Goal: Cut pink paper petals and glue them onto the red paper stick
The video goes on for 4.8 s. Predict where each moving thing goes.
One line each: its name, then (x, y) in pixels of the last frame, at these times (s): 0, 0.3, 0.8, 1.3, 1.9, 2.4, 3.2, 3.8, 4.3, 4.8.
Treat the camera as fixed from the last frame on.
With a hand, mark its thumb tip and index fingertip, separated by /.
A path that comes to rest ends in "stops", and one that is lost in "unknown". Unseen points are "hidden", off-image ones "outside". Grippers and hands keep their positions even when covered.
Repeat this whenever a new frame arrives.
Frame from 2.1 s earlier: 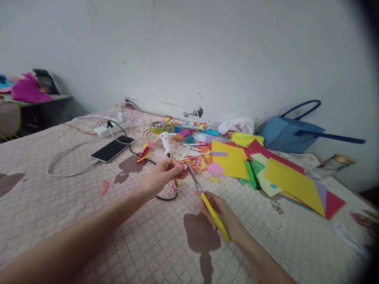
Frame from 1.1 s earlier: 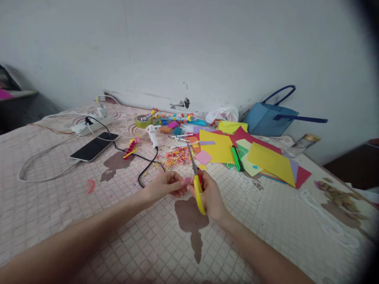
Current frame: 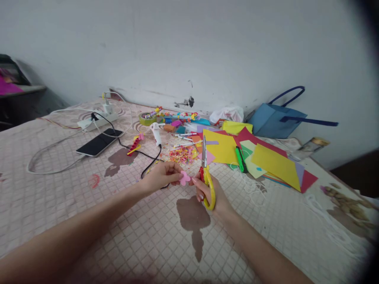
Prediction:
yellow-handled scissors: (206, 172) (206, 172) (205, 173) (206, 172) (214, 168) (195, 175) (201, 176) stops
pink paper petal cutout: (185, 178) (182, 175) (152, 154) (149, 155) stops
left hand: (186, 176)/(183, 176) (180, 170)/(176, 166) (150, 155)/(154, 153) (146, 154)/(151, 154) (150, 146)/(154, 147) (180, 180)/(183, 183) (189, 178)/(184, 182) (189, 180)/(183, 184) stops
right hand: (193, 179)/(197, 181) (193, 178)/(198, 181) (192, 179)/(197, 182) (193, 178)/(198, 181) (200, 173)/(206, 173) (194, 178)/(196, 173) (187, 182)/(194, 180) stops

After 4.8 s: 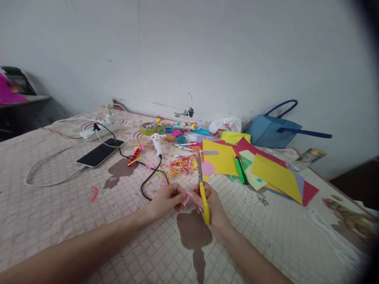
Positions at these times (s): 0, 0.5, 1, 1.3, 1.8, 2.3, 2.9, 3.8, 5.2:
yellow-handled scissors: (202, 187) (207, 184) (200, 190) (199, 190) (205, 186) (202, 189) (202, 188) (211, 184) (210, 192)
small pink paper piece: (187, 199) (186, 199) (188, 201) (188, 198) (189, 195) (190, 197) (189, 197) (182, 179) (190, 203)
left hand: (190, 195)/(184, 200) (190, 195)/(183, 199) (190, 196)/(184, 202) (192, 202)/(185, 206) (192, 199)/(186, 201) (191, 197)/(185, 204) (190, 196)/(185, 204) (181, 180)/(178, 187) (192, 202)/(188, 208)
right hand: (189, 193)/(196, 193) (194, 188)/(200, 189) (187, 196)/(195, 193) (186, 196)/(195, 194) (192, 190)/(200, 191) (188, 196)/(197, 194) (188, 196)/(197, 195) (202, 185)/(202, 190) (192, 195)/(200, 195)

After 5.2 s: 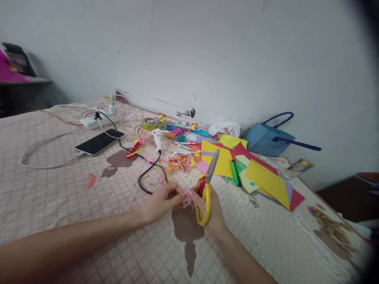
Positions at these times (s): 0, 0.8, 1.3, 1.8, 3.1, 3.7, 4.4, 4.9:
yellow-handled scissors: (207, 188) (200, 185) (192, 192) stops
small pink paper piece: (187, 196) (181, 167) (178, 160) (181, 159) (179, 160) (178, 161) stops
left hand: (189, 196)/(184, 202) (183, 167)/(177, 170) (178, 159)/(176, 164) (181, 159)/(180, 164) (180, 161)/(179, 165) (179, 161)/(177, 164) (177, 159)/(176, 162) (178, 158)/(175, 161)
right hand: (189, 190)/(196, 190) (192, 183)/(191, 190) (183, 191)/(185, 201) (184, 192)/(190, 199) (182, 193)/(189, 199) (182, 193)/(190, 200) (183, 193)/(190, 200) (185, 192)/(190, 202)

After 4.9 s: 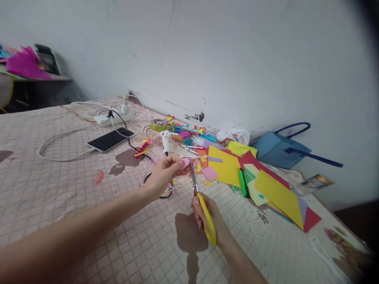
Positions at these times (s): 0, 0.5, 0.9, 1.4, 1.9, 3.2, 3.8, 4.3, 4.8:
yellow-handled scissors: (200, 198) (201, 198) (201, 198) (203, 196) (214, 188) (199, 200) (199, 200) (199, 200) (203, 197)
small pink paper piece: (185, 163) (185, 163) (186, 163) (187, 167) (194, 185) (186, 170) (185, 170) (186, 171) (187, 173)
left hand: (187, 162)/(183, 165) (187, 163)/(183, 166) (187, 163)/(183, 166) (189, 166)/(184, 168) (197, 185)/(192, 187) (188, 167)/(183, 170) (187, 166)/(183, 171) (187, 167)/(183, 171) (190, 170)/(185, 175)
right hand: (191, 198)/(195, 209) (193, 198)/(198, 208) (191, 199)/(199, 208) (194, 196)/(198, 207) (201, 193)/(204, 196) (191, 202)/(196, 210) (190, 203)/(196, 210) (191, 202)/(197, 210) (194, 197)/(198, 207)

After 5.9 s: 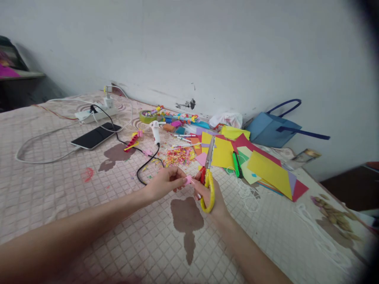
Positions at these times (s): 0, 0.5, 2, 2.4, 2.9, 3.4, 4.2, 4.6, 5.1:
yellow-handled scissors: (208, 174) (207, 173) (192, 185) stops
small pink paper piece: (189, 181) (183, 180) (175, 158) (175, 158) (174, 158) (171, 157) stops
left hand: (191, 180)/(186, 183) (188, 174)/(182, 180) (176, 155)/(174, 160) (176, 155)/(174, 159) (177, 154)/(173, 159) (175, 152)/(173, 157) (175, 153)/(171, 157) stops
right hand: (192, 179)/(197, 181) (193, 177)/(197, 182) (185, 188)/(191, 194) (184, 188)/(191, 194) stops

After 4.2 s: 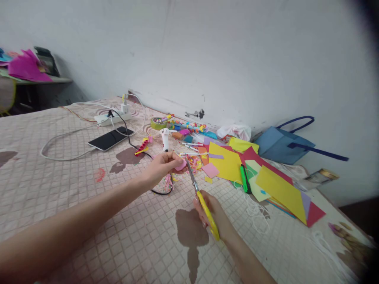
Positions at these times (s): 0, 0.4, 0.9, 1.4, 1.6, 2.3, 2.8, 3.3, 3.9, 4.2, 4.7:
yellow-handled scissors: (200, 196) (200, 197) (200, 197) (200, 197) (201, 196) (201, 196) (202, 196) (202, 196) (208, 191) (213, 185) (213, 186)
small pink paper piece: (181, 165) (180, 164) (180, 165) (180, 165) (180, 164) (184, 165) (184, 166) (184, 167) (188, 177) (192, 194) (195, 194)
left hand: (186, 162)/(181, 165) (185, 161)/(181, 165) (185, 161)/(180, 164) (185, 161)/(180, 164) (184, 161)/(180, 164) (187, 165)/(181, 167) (187, 166)/(182, 168) (187, 166)/(181, 168) (192, 178)/(186, 179) (195, 194)/(196, 190) (197, 192)/(192, 195)
right hand: (191, 199)/(199, 207) (190, 200)/(199, 207) (190, 201)/(198, 207) (190, 201)/(197, 207) (191, 197)/(197, 206) (193, 197)/(198, 207) (191, 199)/(199, 207) (191, 199)/(200, 207) (200, 190)/(202, 201) (197, 191)/(203, 194) (197, 191)/(204, 194)

